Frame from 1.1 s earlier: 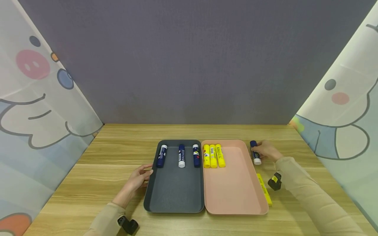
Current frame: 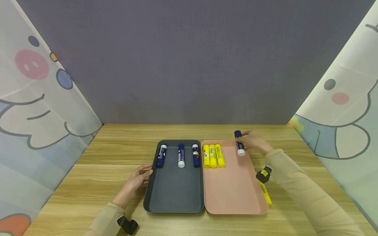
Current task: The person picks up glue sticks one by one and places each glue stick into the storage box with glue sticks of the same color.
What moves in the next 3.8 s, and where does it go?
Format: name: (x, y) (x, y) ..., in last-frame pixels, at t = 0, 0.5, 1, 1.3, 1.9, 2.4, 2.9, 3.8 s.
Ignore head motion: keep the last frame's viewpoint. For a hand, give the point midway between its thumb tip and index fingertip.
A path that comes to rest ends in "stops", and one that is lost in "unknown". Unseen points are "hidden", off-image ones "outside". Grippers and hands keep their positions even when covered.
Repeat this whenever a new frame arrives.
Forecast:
blue glue stick with white end: (239, 143) (225, 144) (210, 148) (203, 150) (189, 158) (179, 163) (175, 169) (172, 177)
right hand: (241, 138) (225, 139) (209, 144) (202, 146) (187, 152) (176, 159) (169, 168) (167, 179)

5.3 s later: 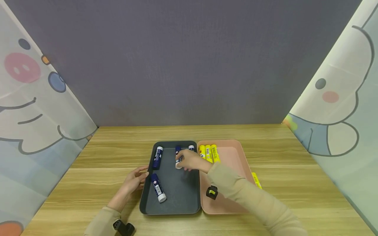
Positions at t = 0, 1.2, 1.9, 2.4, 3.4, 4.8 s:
right hand: (175, 165) (222, 158) (249, 164) (258, 171) (259, 182) (266, 172)

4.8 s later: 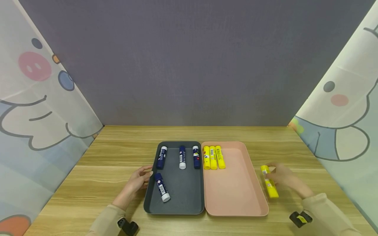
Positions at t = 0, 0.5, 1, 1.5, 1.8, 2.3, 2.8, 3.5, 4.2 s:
yellow glue stick: (269, 182) (266, 173) (255, 164) (246, 158) (242, 157) (236, 156) (234, 157) stops
right hand: (271, 174) (267, 165) (256, 157) (246, 152) (241, 150) (235, 151) (232, 151) (232, 154) (231, 154)

